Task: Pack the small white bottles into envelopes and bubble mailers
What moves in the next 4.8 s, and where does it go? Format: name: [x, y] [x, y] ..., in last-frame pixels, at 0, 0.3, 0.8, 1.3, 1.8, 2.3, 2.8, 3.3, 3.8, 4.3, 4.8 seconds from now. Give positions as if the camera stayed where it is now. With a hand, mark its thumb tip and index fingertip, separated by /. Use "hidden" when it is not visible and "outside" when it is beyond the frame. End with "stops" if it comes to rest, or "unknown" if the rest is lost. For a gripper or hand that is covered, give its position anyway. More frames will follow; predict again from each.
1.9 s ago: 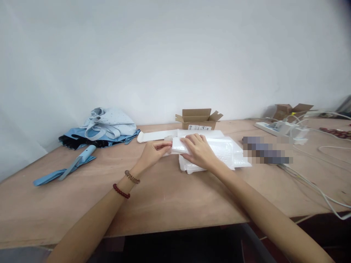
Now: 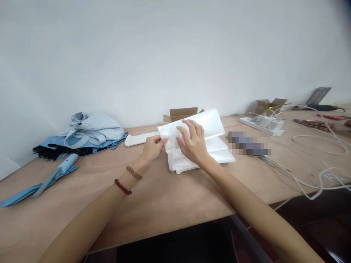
white bubble mailer: [144, 138] [144, 138] [150, 136] [150, 136] [140, 129] [166, 144] [172, 147] [183, 154] [188, 150] [187, 151] [187, 154]
left hand: [169, 138]/[166, 146] [172, 135]/[167, 138] [146, 138]/[148, 137] [140, 143]/[141, 144] [129, 136]/[128, 137] [156, 157]/[162, 153] [151, 150]/[153, 147] [158, 152]/[160, 150] [146, 160]/[146, 161] [141, 147]/[141, 146] [153, 152]/[154, 150]
right hand: [181, 138]/[176, 129] [177, 141]/[180, 136] [177, 144]/[182, 138] [176, 145]/[181, 140] [176, 145]/[179, 137] [174, 148]/[164, 145] [175, 151]/[170, 148] [167, 166]/[161, 142] [173, 150]/[169, 139] [172, 155]/[171, 139] [171, 159]/[166, 144]

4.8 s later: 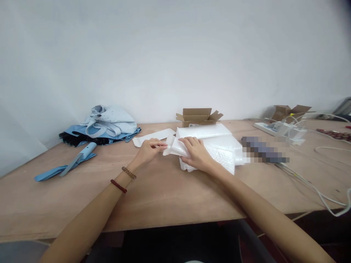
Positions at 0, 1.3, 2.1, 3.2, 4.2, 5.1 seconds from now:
white bubble mailer: [202, 152] [201, 152] [200, 152] [191, 150] [194, 156] [205, 150]
small white bottle: [171, 145] [161, 139] [171, 145] hidden hidden hidden
left hand: [167, 147]/[168, 145] [153, 135]/[150, 138] [167, 146]/[166, 146] [165, 145]/[160, 144] [169, 154]/[168, 153] [164, 140]/[166, 145]
right hand: [183, 156]/[179, 141] [184, 155]/[180, 140] [183, 156]/[177, 141] [183, 158]/[179, 139] [180, 162]/[170, 150] [185, 150]/[178, 147]

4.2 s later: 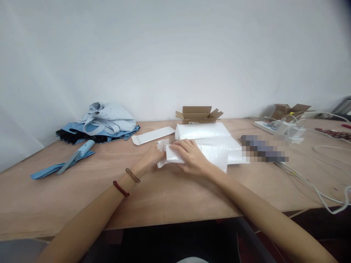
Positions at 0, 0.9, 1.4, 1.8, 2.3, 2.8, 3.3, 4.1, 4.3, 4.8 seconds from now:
white bubble mailer: [195, 154] [206, 148] [210, 147] [219, 132] [218, 140] stops
white bubble mailer: [153, 135] [153, 135] [153, 135] [153, 135] [156, 134] [153, 135] [160, 117] [182, 137] [188, 136] [197, 147]
left hand: [169, 152]/[167, 151] [164, 138]/[165, 143] [174, 145]/[177, 143] [191, 137]/[191, 145] [153, 141]/[152, 137] [141, 142]/[143, 144] [146, 133]/[149, 130] [156, 136]/[159, 135] [159, 140]/[161, 134] [168, 146]/[170, 145]
right hand: [180, 160]/[170, 148] [185, 148]/[178, 146] [187, 144]/[179, 141] [191, 136]/[192, 134] [189, 140]/[195, 140] [190, 140]/[195, 140] [187, 139]/[188, 128] [190, 144]/[184, 145] [184, 148]/[180, 146] [179, 159]/[174, 135]

